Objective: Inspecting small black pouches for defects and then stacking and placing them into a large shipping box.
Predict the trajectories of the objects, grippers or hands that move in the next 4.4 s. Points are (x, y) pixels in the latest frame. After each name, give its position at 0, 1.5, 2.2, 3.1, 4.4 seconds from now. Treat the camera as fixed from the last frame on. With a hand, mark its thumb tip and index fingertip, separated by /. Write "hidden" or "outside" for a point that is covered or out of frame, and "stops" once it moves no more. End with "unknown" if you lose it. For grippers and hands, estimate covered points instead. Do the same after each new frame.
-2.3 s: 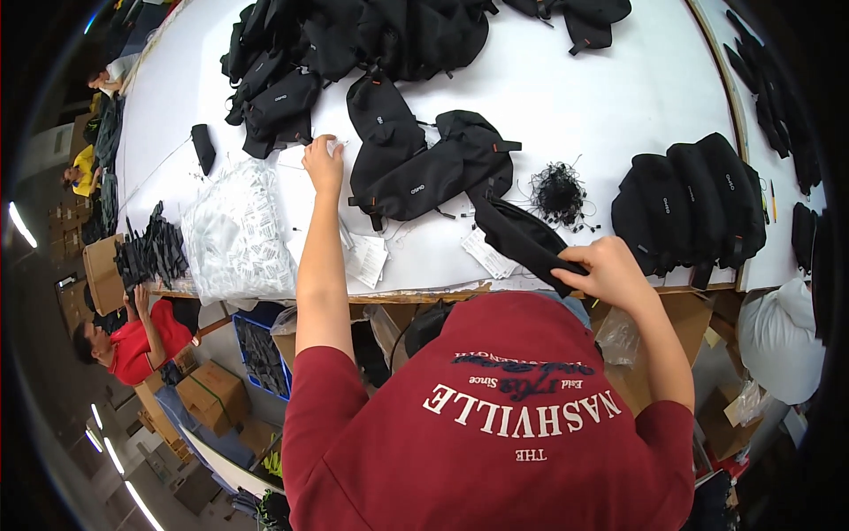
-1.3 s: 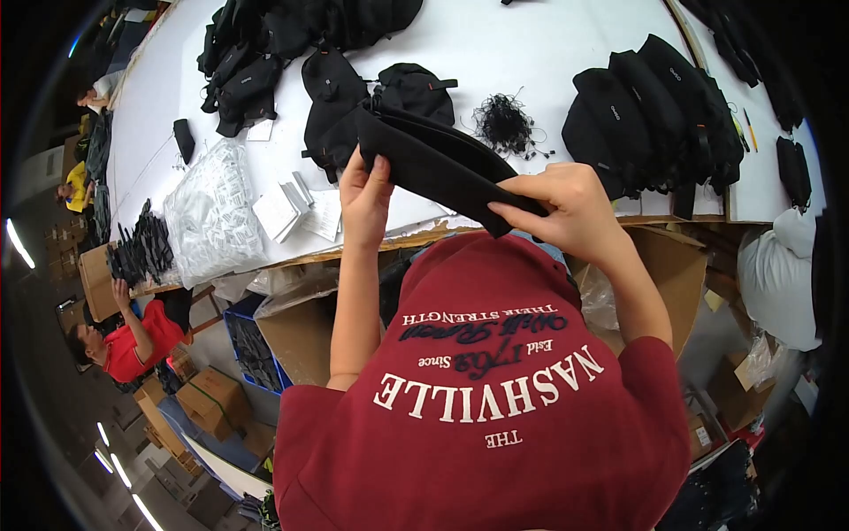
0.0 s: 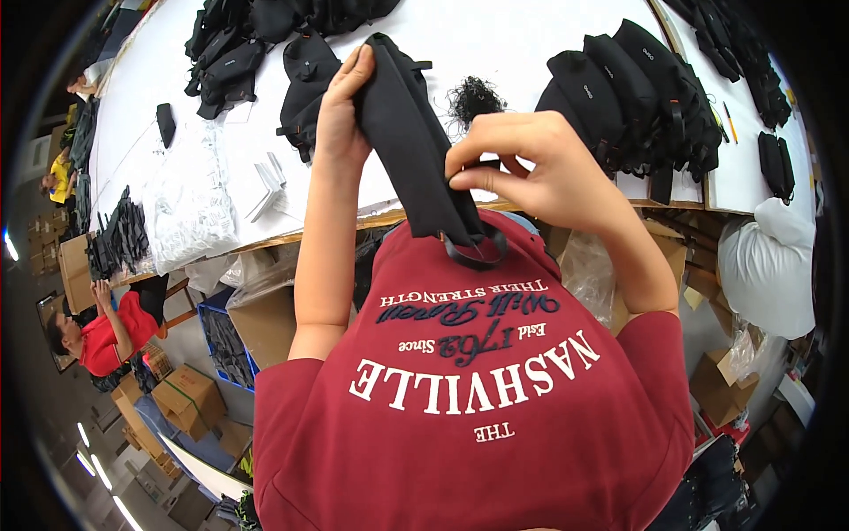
black zip pouch: (414, 139) (513, 153) (528, 43) (456, 57) (434, 52)
black zip pouch: hidden hidden (615, 70) (615, 50) (471, 51)
black zip pouch: hidden hidden hidden (580, 86) (575, 67)
tangle of black tag strings: (475, 104) (475, 104) (401, 164) stops
left hand: (354, 50)/(381, 45) (453, 144)/(452, 128) (425, 138)/(418, 115) (456, 60)/(440, 32) (470, 60)/(453, 34)
right hand: (464, 177)/(463, 165) (571, 140)/(571, 134) (553, 73)/(568, 65) (635, 78)/(637, 45) (580, 95)/(589, 75)

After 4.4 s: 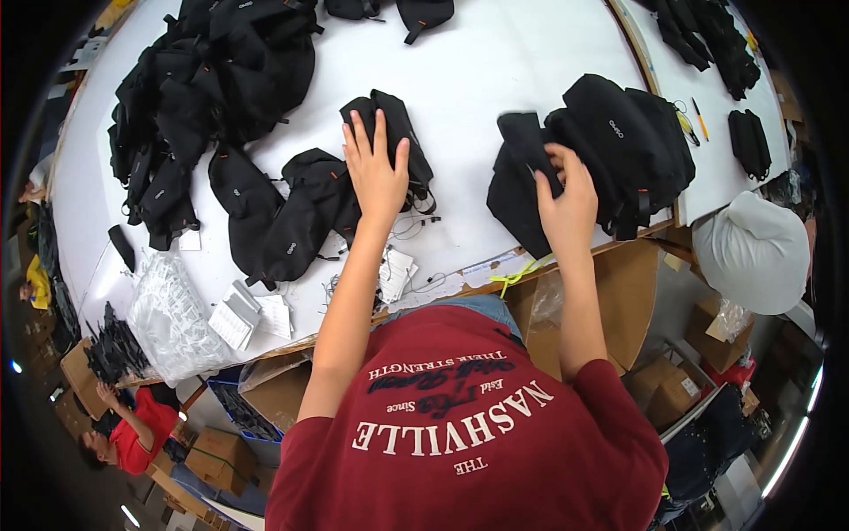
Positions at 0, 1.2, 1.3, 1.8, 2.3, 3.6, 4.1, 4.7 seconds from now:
black zip pouch: (363, 143) (374, 129) (369, 131) (370, 133) (375, 131) (357, 150) (337, 145) (335, 159)
stack of black pouches: (390, 146) (409, 136) (405, 137) (409, 139) (425, 137) (422, 140) (401, 142) (393, 145)
black zip pouch: (529, 155) (435, 132) (429, 132) hidden hidden hidden hidden hidden
black zip pouch: (613, 133) (624, 106) (544, 70) (447, 132) hidden hidden hidden hidden
black zip pouch: (520, 206) (520, 206) (520, 206) (527, 177) (470, 130) hidden hidden hidden
left hand: (406, 142)/(380, 113) (439, 143)/(432, 109) (437, 141)/(429, 108) (453, 143)/(443, 107) (448, 137)/(439, 102) (359, 151)/(334, 126) (396, 139)/(386, 108) (457, 143)/(457, 122)
right hand: (535, 175)/(545, 147) (633, 116)/(645, 89) (578, 88)/(582, 65) (497, 199)/(519, 159) (464, 131)/(478, 105) (496, 129)/(492, 109) (447, 142)/(461, 121) (604, 165)/(616, 144)

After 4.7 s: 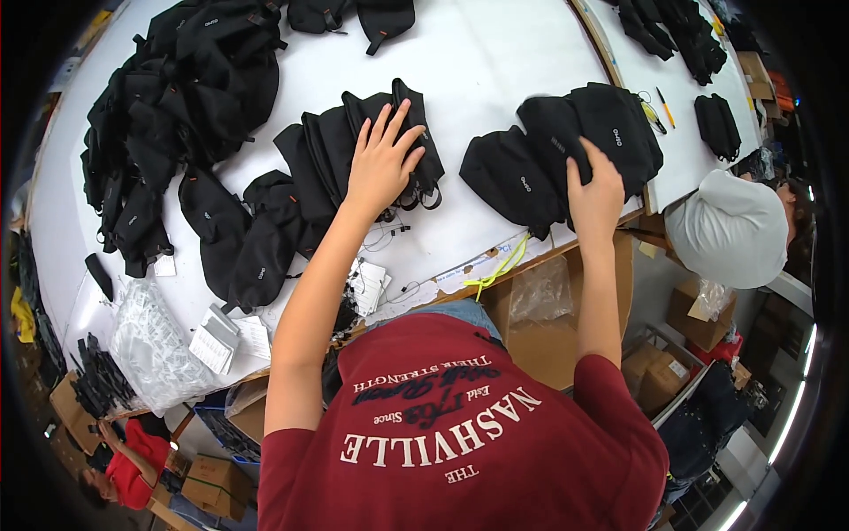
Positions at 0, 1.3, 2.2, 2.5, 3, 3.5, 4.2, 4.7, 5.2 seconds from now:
stack of black pouches: (358, 157) (369, 151) (349, 158) (340, 160) (353, 159) (369, 153) (371, 152) (375, 134) (202, 273)
left hand: (422, 150)/(421, 130) (441, 137)/(436, 100) (416, 138)/(416, 107) (414, 139)/(413, 107) (436, 138)/(438, 108) (432, 140)/(432, 110) (305, 169)/(283, 177) (358, 137)/(312, 122) (216, 238)/(180, 204)
right hand: (570, 161)/(581, 138) (513, 119)/(519, 94) (499, 200)/(507, 174) (478, 137)/(487, 132) (496, 184)/(506, 160) (478, 130)/(474, 101) (459, 129)/(469, 110) (427, 124)/(436, 120) (299, 144)/(330, 99)

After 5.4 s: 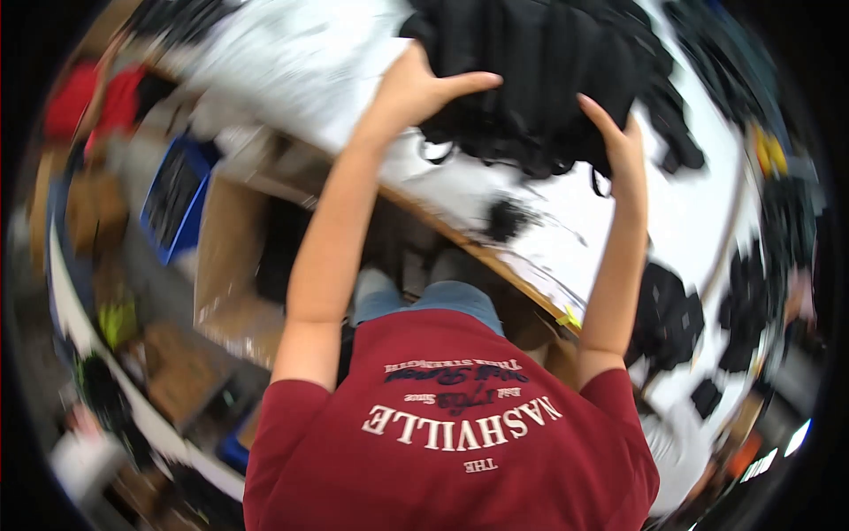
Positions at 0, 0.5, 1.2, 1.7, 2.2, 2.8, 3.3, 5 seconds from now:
stack of black pouches: (528, 82) (250, 269) (276, 277) (269, 279) (260, 276) (260, 276) hidden hidden
stack of black pouches: hidden hidden hidden hidden hidden hidden (616, 260) (630, 249)
left hand: (493, 91)/(454, 47) (249, 281)/(250, 283) (274, 287)/(262, 302) (273, 246)/(267, 237) (286, 248)/(281, 241) (390, 274)/(400, 269) (616, 259)/(606, 225) (624, 269)/(640, 255)
right hand: (584, 103)/(589, 99) (265, 249)/(287, 223) (285, 264)/(284, 233) (290, 252)/(284, 235) (305, 262)/(298, 255) (415, 282)/(407, 274) (632, 308)/(657, 293) (657, 309)/(672, 304)

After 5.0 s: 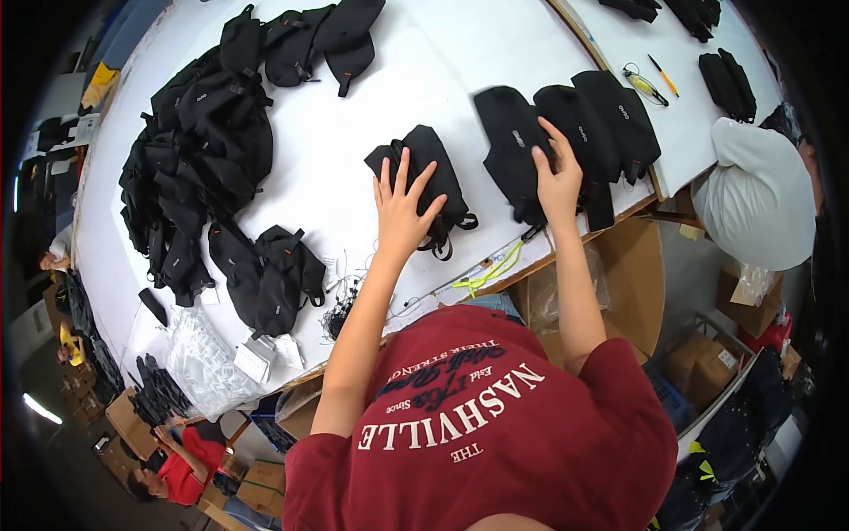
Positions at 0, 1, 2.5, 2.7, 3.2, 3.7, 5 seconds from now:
stack of black pouches: (419, 183) (436, 177) (429, 178) (436, 179) (441, 174) (445, 168) (468, 162)
left hand: (444, 198)/(434, 167) (461, 179)/(452, 145) (484, 177)/(486, 149) (495, 170)/(500, 138) unknown
right hand: (529, 154)/(532, 126) (470, 172)/(478, 146) (531, 182)/(532, 156) (514, 159)/(516, 131) (522, 167)/(538, 124) (538, 148)/(531, 122) (587, 135)/(588, 99)

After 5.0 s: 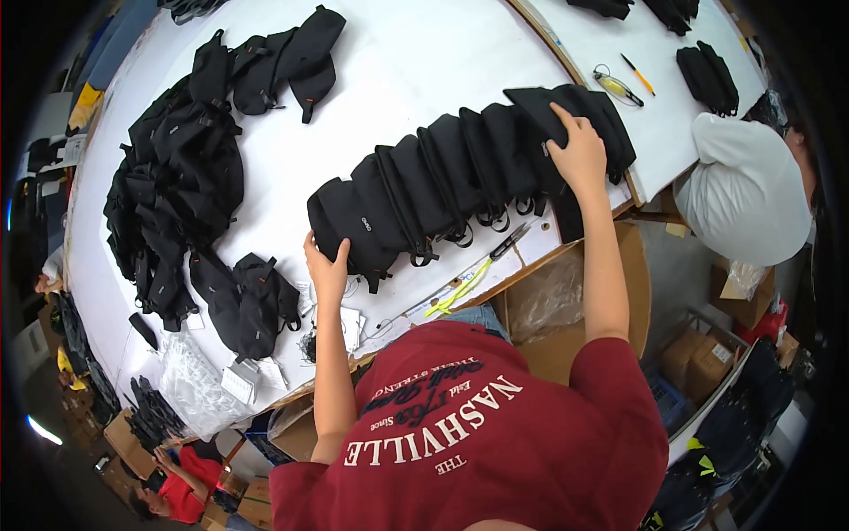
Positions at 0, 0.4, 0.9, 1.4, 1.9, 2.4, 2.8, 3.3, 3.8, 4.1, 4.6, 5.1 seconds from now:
stack of black pouches: (431, 183) (428, 182) (421, 193) (418, 194) (422, 190) (417, 191) (420, 194) (432, 189) (432, 188) (438, 182) (295, 239) (327, 447)
left hand: (346, 240)/(309, 231) (351, 237)/(326, 231) (357, 237)/(327, 212) (371, 224)/(348, 220) (385, 215)/(360, 209) (386, 208)/(354, 213) (385, 208)/(353, 215) (384, 208)/(352, 213) (402, 202)/(360, 206) (418, 201)/(382, 194) (300, 321)/(258, 309) (340, 456)/(343, 461)
right hand: (553, 146)/(553, 108) (519, 149)/(517, 134) (524, 153)/(530, 133) (501, 160)/(524, 138) (467, 170)/(491, 141) (464, 174)/(483, 143) (518, 163)/(528, 128) (500, 156)/(508, 139) (481, 170)/(500, 151) (469, 176)/(484, 165) (375, 219)/(373, 177) (322, 441)/(306, 419)

